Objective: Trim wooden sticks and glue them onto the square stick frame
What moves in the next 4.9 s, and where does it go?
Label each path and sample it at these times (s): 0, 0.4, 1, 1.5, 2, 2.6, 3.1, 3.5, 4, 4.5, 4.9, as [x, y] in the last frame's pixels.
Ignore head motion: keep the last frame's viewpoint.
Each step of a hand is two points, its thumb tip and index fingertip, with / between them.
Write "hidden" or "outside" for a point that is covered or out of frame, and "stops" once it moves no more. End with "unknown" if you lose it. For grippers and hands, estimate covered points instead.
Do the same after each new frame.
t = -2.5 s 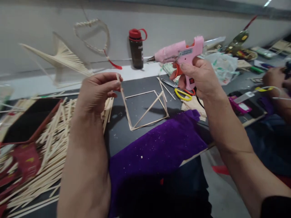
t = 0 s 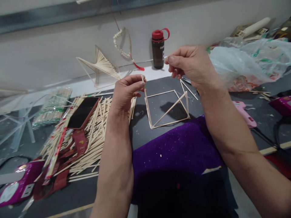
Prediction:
right hand: [166, 59]/[170, 65] [167, 59]/[170, 67] [167, 61]/[169, 67] [148, 75]/[143, 71] [144, 79]/[139, 76] [144, 80]/[141, 77] [143, 81]/[142, 77] [144, 80]/[141, 78] [146, 80]/[142, 77] stops

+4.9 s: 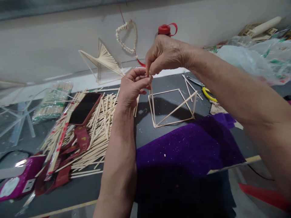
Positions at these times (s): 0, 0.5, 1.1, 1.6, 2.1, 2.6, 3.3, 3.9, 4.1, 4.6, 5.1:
left hand: [151, 81]/[150, 73] [150, 82]/[150, 74] [151, 80]/[151, 72] [148, 68]/[148, 70] [151, 74]/[153, 72] [152, 71]/[153, 73] [141, 69]/[143, 71] [151, 70]/[156, 72] [151, 69]/[156, 72] [143, 57]/[144, 61] [137, 69]/[151, 89]
right hand: [153, 74]/[149, 76] [151, 73]/[152, 76] [159, 70]/[162, 72] [180, 52]/[178, 49] [219, 33]/[225, 39] [222, 49]/[226, 68] [208, 101]/[205, 112] [157, 153]/[159, 156] [156, 152]/[159, 155] [154, 151]/[158, 149] [197, 144]/[194, 145]

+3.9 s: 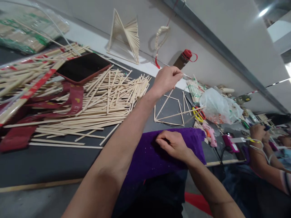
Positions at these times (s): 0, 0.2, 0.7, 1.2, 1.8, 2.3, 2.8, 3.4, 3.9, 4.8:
pair of wooden sticks: [186, 103] [186, 103] [186, 103] [186, 103] [181, 99] [191, 97] [231, 80] [206, 81] [176, 96] [187, 95]
left hand: [181, 76]/[183, 79] [182, 75]/[183, 79] [183, 64]/[182, 66] [209, 72]/[197, 88] [173, 109]/[169, 117] [173, 109]/[168, 117] [172, 108]/[167, 116] [171, 109]/[166, 117] [172, 112]/[168, 119] [172, 112]/[167, 120]
right hand: [158, 141]/[158, 145] [156, 141]/[156, 144] [153, 140]/[153, 140] [198, 138]/[193, 140] [182, 97]/[184, 96] [195, 92]/[194, 91] [236, 79]/[221, 81] [206, 86]/[200, 87] [175, 100]/[176, 98] [188, 97]/[188, 95]

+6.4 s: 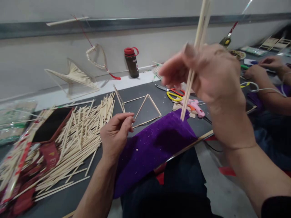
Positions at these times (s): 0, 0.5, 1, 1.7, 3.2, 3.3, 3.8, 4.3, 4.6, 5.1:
pink hot glue gun: [194, 105] [194, 105] [194, 105] [194, 105] [194, 105] [194, 105] [194, 105] [191, 104] [203, 98] [213, 81]
pair of wooden sticks: [194, 61] [147, 118] [122, 116] [122, 122] [123, 119] [122, 119] [128, 125] [142, 131] [144, 130] [129, 129]
left hand: [132, 119]/[134, 115] [158, 126]/[156, 132] [126, 110]/[128, 111] [127, 119]/[129, 119] [139, 126]/[140, 127] [139, 126]/[141, 128] [143, 133]/[142, 130] [150, 138]/[151, 137] [151, 137]/[152, 137] [137, 132]/[137, 131]
right hand: [177, 48]/[161, 74] [137, 118]/[132, 126] [151, 135]/[145, 136] [143, 146]/[148, 151] [149, 135]/[148, 137] [150, 135]/[149, 137] [159, 135]/[158, 135] [196, 110]/[198, 112] [207, 104]/[207, 107] [213, 97]/[207, 94]

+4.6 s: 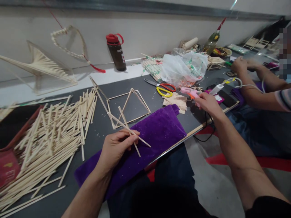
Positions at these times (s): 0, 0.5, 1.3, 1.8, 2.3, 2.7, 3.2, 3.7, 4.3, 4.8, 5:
pink hot glue gun: [192, 93] [202, 75] [150, 129] [150, 138] [151, 135] [150, 135] [149, 137] stops
pair of wooden sticks: [130, 130] [110, 130] [100, 153] [98, 156] [83, 137] [80, 135] stops
left hand: [138, 137]/[139, 137] [120, 133]/[121, 132] [105, 151]/[108, 147] [98, 152]/[102, 147] [87, 131]/[92, 133] stops
right hand: [196, 99]/[196, 103] [201, 92]/[195, 89] [152, 136]/[146, 135] [153, 141]/[148, 141] [154, 138]/[150, 135] [154, 138]/[151, 137] [153, 140]/[152, 139] stops

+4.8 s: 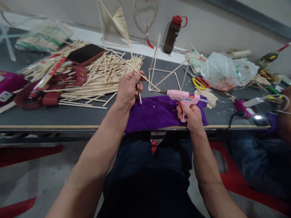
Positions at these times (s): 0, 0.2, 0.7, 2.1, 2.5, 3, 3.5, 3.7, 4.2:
pink hot glue gun: [184, 98] [183, 98] [183, 98] [184, 98] [183, 99] [184, 98] [187, 97] [187, 95] [226, 90]
right hand: [183, 106]/[180, 107] [183, 106]/[180, 107] [182, 106]/[180, 108] [183, 106]/[181, 108] [181, 107]/[179, 109] [183, 106]/[180, 108] [186, 102]/[182, 101] [188, 101]/[182, 102] [225, 90]/[222, 93]

